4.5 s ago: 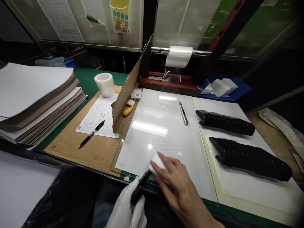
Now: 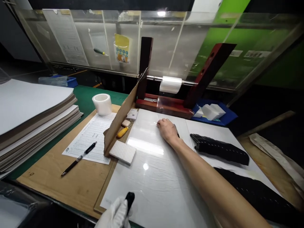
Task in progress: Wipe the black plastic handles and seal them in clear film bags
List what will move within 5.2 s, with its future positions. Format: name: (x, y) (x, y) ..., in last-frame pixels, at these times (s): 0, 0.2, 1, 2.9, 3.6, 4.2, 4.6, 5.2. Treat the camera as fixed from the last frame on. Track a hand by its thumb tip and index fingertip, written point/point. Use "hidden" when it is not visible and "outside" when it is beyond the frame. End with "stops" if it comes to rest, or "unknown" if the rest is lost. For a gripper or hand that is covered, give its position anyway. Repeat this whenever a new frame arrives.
white sponge block: (123, 152) (123, 152) (123, 152) (123, 152) outside outside outside (170, 209)
black plastic handle: hidden hidden hidden (110, 225) outside outside outside outside
clear film bag: (166, 111) (163, 120) (166, 177) (162, 166) stops
right hand: (154, 124)/(156, 123) (155, 138)/(155, 139) (171, 217)/(165, 215) (136, 188)/(134, 172) outside outside outside outside/(159, 212)

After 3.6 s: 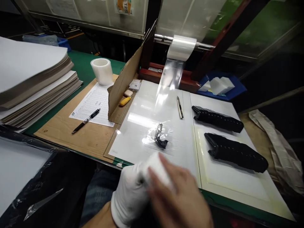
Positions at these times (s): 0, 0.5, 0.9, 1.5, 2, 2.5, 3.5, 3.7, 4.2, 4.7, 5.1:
white sponge block: (157, 170) (149, 176) (152, 171) (167, 158) (164, 161) (164, 163) (158, 178) (160, 169) (162, 162) (167, 169) (183, 187)
black plastic handle: (128, 177) (135, 188) (137, 183) (141, 173) (142, 174) (146, 173) (145, 175) (145, 176) (146, 179) (146, 177) (153, 181)
right hand: (155, 183)/(147, 167) (153, 187)/(144, 176) (155, 183)/(147, 173) (163, 170)/(157, 157) (160, 178)/(151, 163) (160, 179)/(156, 161) (166, 185)/(154, 172) (163, 178)/(156, 164) (164, 179)/(154, 164) (163, 180)/(155, 164) (189, 171)/(168, 160)

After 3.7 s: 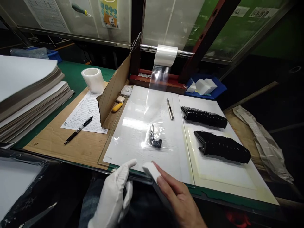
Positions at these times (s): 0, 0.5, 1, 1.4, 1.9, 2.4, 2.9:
white sponge block: (152, 171) (154, 164) (158, 171) (171, 185) (134, 178) (125, 171) (121, 153)
black plastic handle: (138, 179) (139, 182) (139, 181) (144, 182) (121, 191) (115, 193) (107, 189)
left hand: (131, 164)/(138, 164) (144, 178)/(146, 187) (140, 172)/(144, 192) (140, 177)/(154, 185) (135, 168)/(139, 171) (129, 175)/(131, 167) (117, 179)/(117, 163)
right hand: (153, 179)/(148, 166) (156, 180)/(146, 166) (155, 181)/(147, 166) (175, 169)/(159, 161) (138, 194)/(126, 183) (126, 184)/(114, 172) (114, 159)/(108, 147)

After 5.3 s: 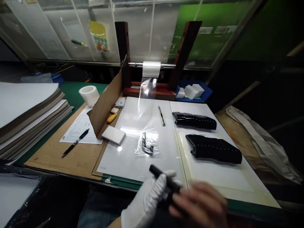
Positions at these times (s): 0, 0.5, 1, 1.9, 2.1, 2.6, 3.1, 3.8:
black plastic handle: (145, 146) (145, 146) (145, 146) (145, 146) (145, 146) (145, 146) (145, 146) (144, 160)
black plastic handle: (165, 179) (151, 133) (149, 144) stops
clear film bag: (147, 140) (147, 138) (147, 138) (147, 149) (145, 150) (146, 151) (147, 150) (143, 151)
silver utility knife: (161, 116) (161, 116) (161, 116) (161, 110) (164, 114) (150, 111) (151, 114) (154, 120)
left hand: (167, 172)/(177, 175) (137, 152)/(138, 152) (135, 150)/(135, 153) (150, 149)/(152, 135) (148, 145)/(150, 132) (142, 121)/(143, 106) (142, 122)/(142, 107) (139, 158)/(144, 160)

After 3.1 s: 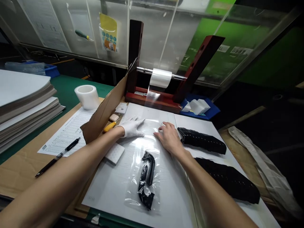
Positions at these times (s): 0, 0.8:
clear film bag: (146, 171) (146, 183)
silver utility knife: (157, 130) (163, 141)
left hand: (144, 136)/(145, 118) (142, 195)/(147, 196)
right hand: (156, 132)/(158, 131) (162, 202)/(152, 202)

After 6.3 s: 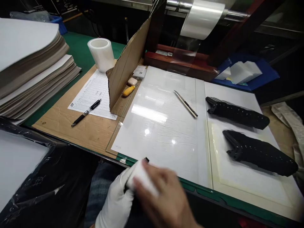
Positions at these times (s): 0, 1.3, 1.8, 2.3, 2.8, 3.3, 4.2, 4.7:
white sponge block: (143, 179) (157, 150) (167, 154) (153, 175) (153, 172) (154, 163) (182, 182) (136, 174)
black plastic handle: hidden (136, 165) (142, 164) (146, 188) (142, 182) (139, 176) (145, 172) hidden
right hand: (150, 182)/(140, 170) (151, 173)/(140, 160) (160, 172)/(152, 155) (166, 175)/(155, 163) (166, 177)/(154, 160) (163, 169)/(152, 155) (183, 162)/(165, 150) (145, 184)/(134, 172)

